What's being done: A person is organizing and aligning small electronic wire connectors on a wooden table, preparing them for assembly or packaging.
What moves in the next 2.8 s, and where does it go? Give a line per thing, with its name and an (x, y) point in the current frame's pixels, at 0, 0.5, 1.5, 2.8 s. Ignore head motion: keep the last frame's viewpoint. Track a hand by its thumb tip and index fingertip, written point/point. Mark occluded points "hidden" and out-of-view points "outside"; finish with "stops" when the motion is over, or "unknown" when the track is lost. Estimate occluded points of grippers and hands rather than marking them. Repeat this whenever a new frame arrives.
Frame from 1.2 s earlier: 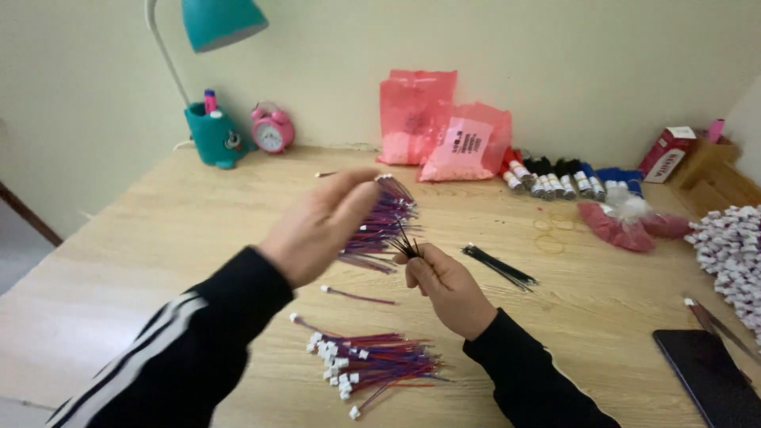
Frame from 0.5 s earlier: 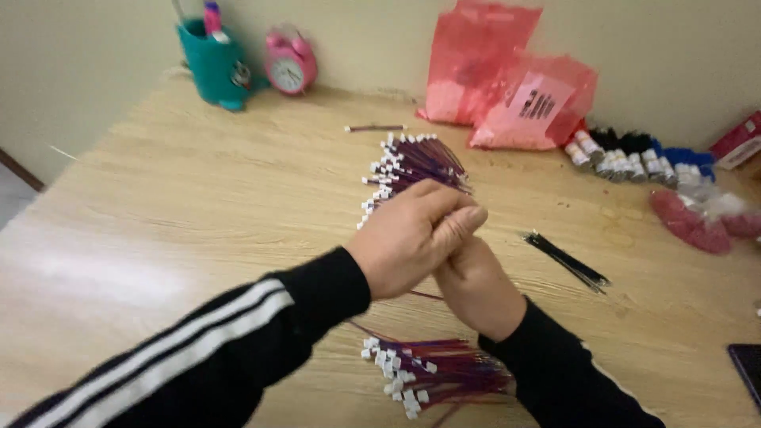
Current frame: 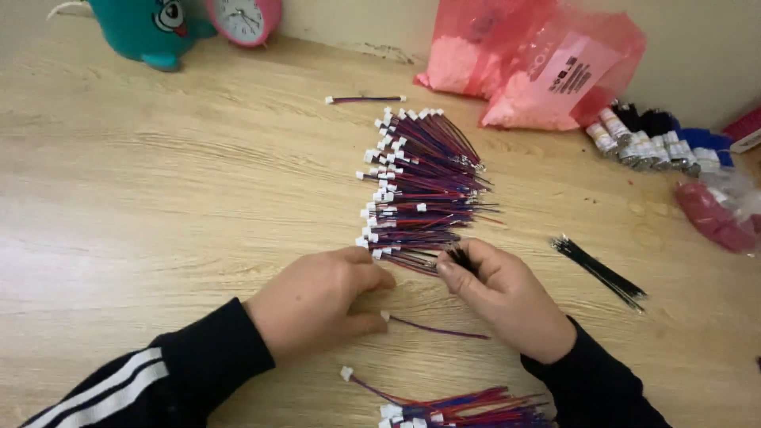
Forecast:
bunch of black wires: (460, 259) (458, 277) (467, 282) (459, 284)
red and blue wire with white connector: (434, 328) (426, 296) (426, 286) (426, 286)
left hand: (384, 328)/(390, 292) (398, 291)/(408, 295) (409, 272)/(411, 275) (416, 267)/(420, 270)
right hand: (442, 268)/(438, 273) (436, 278)/(436, 285) (439, 285)/(443, 286) (436, 284)/(441, 283)

